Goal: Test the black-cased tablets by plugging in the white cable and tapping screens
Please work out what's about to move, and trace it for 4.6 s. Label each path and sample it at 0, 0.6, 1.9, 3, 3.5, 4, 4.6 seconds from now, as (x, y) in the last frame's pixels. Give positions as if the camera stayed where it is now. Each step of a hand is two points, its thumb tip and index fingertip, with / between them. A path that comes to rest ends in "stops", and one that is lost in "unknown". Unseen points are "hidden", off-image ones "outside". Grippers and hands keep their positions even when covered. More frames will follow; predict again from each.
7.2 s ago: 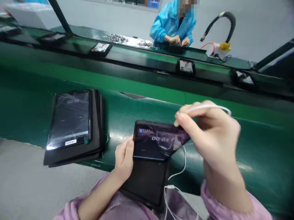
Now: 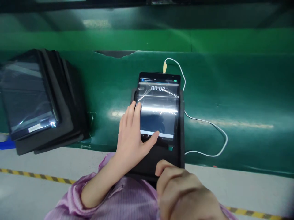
black tablet: (158, 110) (158, 110) (158, 110) (162, 111) (159, 119) (160, 118) (159, 115)
white earphone cable: (226, 139) (219, 137) (220, 137) (188, 108) (198, 108) (202, 111) (203, 117)
left hand: (157, 131)/(142, 102) (151, 129)/(141, 103) (148, 128)/(141, 105) (160, 139)/(159, 110) (163, 157)/(147, 112) (157, 149)/(138, 114) (155, 147)/(138, 111)
right hand: outside (156, 212)/(153, 202) (157, 210)/(151, 201) (158, 61)/(161, 67) (166, 54)/(169, 55) (161, 61)/(165, 64) (162, 65)/(163, 72)

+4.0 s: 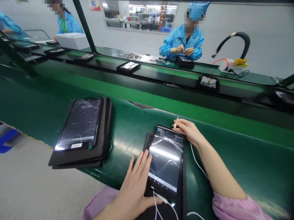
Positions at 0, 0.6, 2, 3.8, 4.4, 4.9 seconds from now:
black tablet: (166, 164) (165, 161) (166, 157) stops
white earphone cable: (200, 168) (201, 175) (219, 213) hidden hidden (218, 205)
left hand: (159, 200)/(152, 155) (157, 196)/(151, 152) (156, 175)/(150, 148) (159, 169)/(154, 146) (159, 172)/(155, 147) (161, 176)/(153, 146)
right hand: (171, 121)/(174, 123) (172, 124)/(172, 126) outside unknown

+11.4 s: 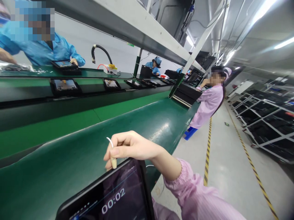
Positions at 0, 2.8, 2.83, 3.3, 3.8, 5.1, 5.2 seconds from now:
white earphone cable: (161, 176) hidden hidden hidden (136, 129) (141, 167) (142, 167)
black tablet: hidden hidden hidden outside outside (109, 189) (109, 189)
black foam tray: hidden hidden hidden outside outside (102, 202) (101, 202)

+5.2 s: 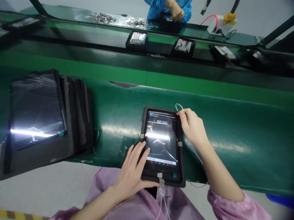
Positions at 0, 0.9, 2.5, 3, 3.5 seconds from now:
white earphone cable: (199, 159) (193, 156) (215, 177) (205, 168) (209, 174)
black tablet: (162, 143) (161, 145) (188, 149) (186, 145) (184, 140)
black foam tray: (163, 148) (161, 134) stops
left hand: (159, 183)/(150, 148) (158, 181)/(146, 146) (139, 152)/(155, 143) (139, 150)/(153, 141) (141, 146)/(152, 140)
right hand: (181, 112)/(179, 117) (190, 109)/(188, 117) unknown

